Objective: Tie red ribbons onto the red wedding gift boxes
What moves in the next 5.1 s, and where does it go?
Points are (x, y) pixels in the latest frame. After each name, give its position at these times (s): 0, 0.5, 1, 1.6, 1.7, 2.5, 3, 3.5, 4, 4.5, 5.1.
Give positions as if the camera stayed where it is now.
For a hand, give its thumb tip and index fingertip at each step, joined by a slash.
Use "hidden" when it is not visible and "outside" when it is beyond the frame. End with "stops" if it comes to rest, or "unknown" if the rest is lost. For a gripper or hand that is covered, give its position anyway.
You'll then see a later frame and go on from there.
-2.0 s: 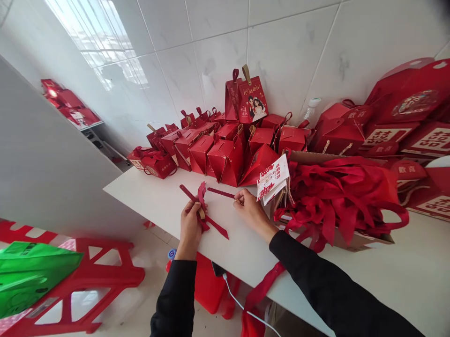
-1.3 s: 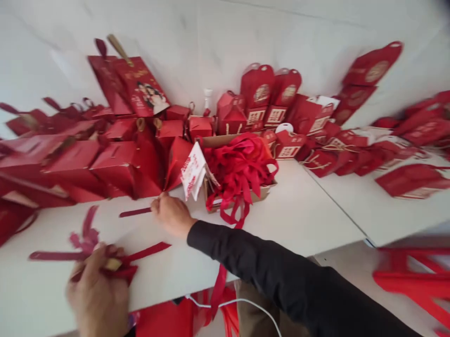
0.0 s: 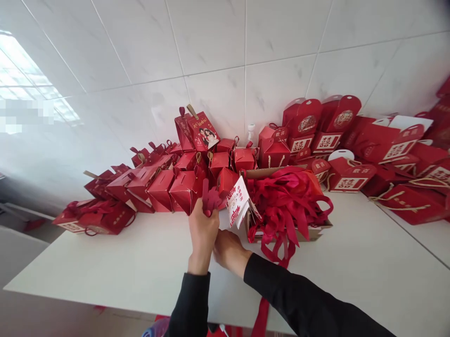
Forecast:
bunch of dark red straps: (210, 199) (212, 189) (196, 192) (195, 207) (196, 210) (348, 267) (326, 231) stops
dark red strap: (217, 247) (236, 266) (334, 236) (316, 219) (311, 218) (327, 228) hidden hidden hidden hidden hidden
white printed card: hidden hidden (222, 233) (222, 233) (222, 233) (222, 233) (222, 233) (224, 237) (194, 217) (248, 194) (247, 189)
left hand: (216, 209)/(212, 210) (216, 197)/(213, 202) (203, 195)/(202, 203) (202, 211)/(198, 223) (203, 217)/(200, 228) (342, 277)/(341, 266) (325, 263)/(327, 246) (220, 250)/(212, 234) (179, 237)/(173, 218) (235, 198)/(244, 185) (246, 196)/(241, 190)
right hand: (209, 249)/(213, 243) (258, 285)/(258, 292) (332, 246)/(356, 262) (314, 225)/(326, 236) (312, 224)/(324, 236) (349, 228)/(340, 231) (363, 234)/(340, 223) (363, 239)/(345, 232) (363, 239)/(345, 234) (362, 238)/(345, 235) (359, 240)/(344, 238)

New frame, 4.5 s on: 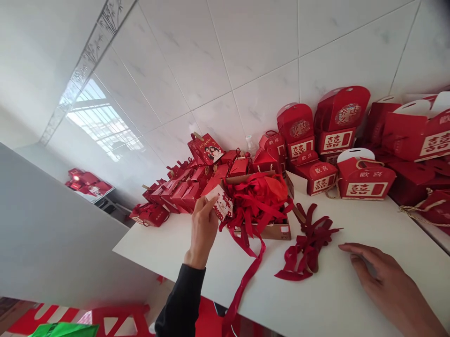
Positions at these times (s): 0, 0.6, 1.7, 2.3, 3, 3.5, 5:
white printed card: (220, 203) (227, 199) (224, 195) stops
short red ribbon: (292, 266) (292, 266) (292, 266) (292, 266) (292, 266) (292, 266) (288, 257)
left hand: (210, 206)/(220, 196) (224, 204)/(224, 199) (226, 200)/(225, 202) (226, 204)/(220, 204) (224, 230)/(224, 224) (278, 270)/(278, 259) (278, 266)/(284, 267)
right hand: (351, 254)/(340, 250) (350, 256)/(339, 253) (350, 257)/(339, 254) (350, 256)/(339, 253) (360, 246)/(358, 241) (342, 240)/(345, 239) (328, 251)/(315, 239)

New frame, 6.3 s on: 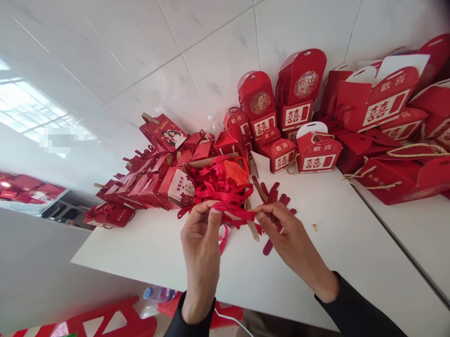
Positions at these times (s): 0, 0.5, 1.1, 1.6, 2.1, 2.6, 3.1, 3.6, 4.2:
short red ribbon: (232, 210) (209, 220) (187, 189) (204, 183) hidden hidden hidden hidden hidden
red strap with pink back: hidden hidden hidden hidden hidden hidden (183, 169) (252, 259) (258, 267)
left hand: (216, 207)/(217, 206) (194, 210)/(196, 209) (177, 178)/(183, 168) (191, 182)/(202, 179) (194, 182)/(197, 185) (181, 169)/(189, 166) (183, 171)/(190, 177) (248, 232)/(243, 226) (264, 243)/(268, 246)
right hand: (258, 211)/(252, 214) (288, 212)/(288, 214) (286, 223)/(286, 218) (288, 224)/(288, 219) (288, 223)/(288, 219) (288, 224)/(287, 220) (287, 221)/(287, 216) (265, 233)/(264, 245) (271, 241)/(270, 253)

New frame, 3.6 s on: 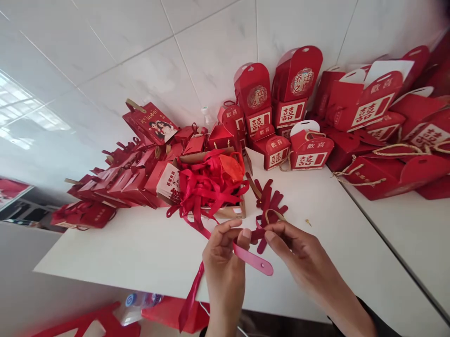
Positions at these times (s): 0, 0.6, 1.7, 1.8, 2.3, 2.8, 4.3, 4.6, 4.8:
red strap with pink back: (250, 256) (255, 264) (290, 210) (291, 209) (292, 219) (293, 224) stops
long red ribbon: (195, 286) (195, 286) (195, 286) (195, 286) (195, 286) (195, 286) (195, 286) (195, 286) (200, 251)
left hand: (246, 228)/(239, 223) (261, 239)/(265, 242) (168, 215)/(163, 210) (156, 205)/(150, 201) (170, 193)/(166, 191) (164, 195)/(167, 200) (187, 210)/(194, 200) (201, 258)/(194, 246) (200, 267)/(206, 272)
right hand: (264, 229)/(260, 241) (269, 236)/(267, 249) (299, 208)/(300, 213) (300, 207)/(302, 213) (297, 208)/(300, 215) (299, 207)/(300, 209) (224, 185)/(225, 174) (239, 194)/(239, 186) (239, 197)/(239, 192)

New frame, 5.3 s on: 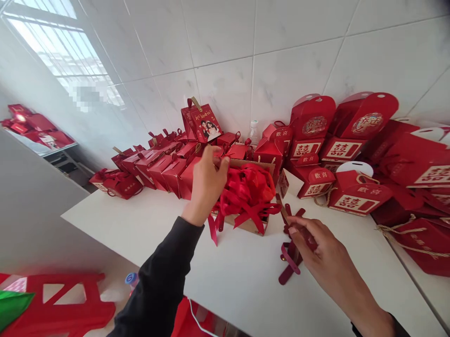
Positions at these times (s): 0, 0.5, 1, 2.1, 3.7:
bunch of dark red straps: (292, 251) (292, 251) (284, 219) (288, 218) (288, 218)
red strap with pink back: (324, 264) (324, 264) (299, 235) (304, 239) hidden
white printed card: (292, 184) (292, 184) (292, 184) (311, 176) (207, 169)
left hand: (224, 161)/(224, 157) (282, 277)/(300, 269) (279, 258)/(290, 247) (277, 261)/(293, 251) (195, 164)/(194, 161)
right hand: (292, 227)/(286, 221) (335, 266)/(332, 257) (304, 225)/(300, 217) (329, 187)/(324, 194) (296, 225)/(279, 229)

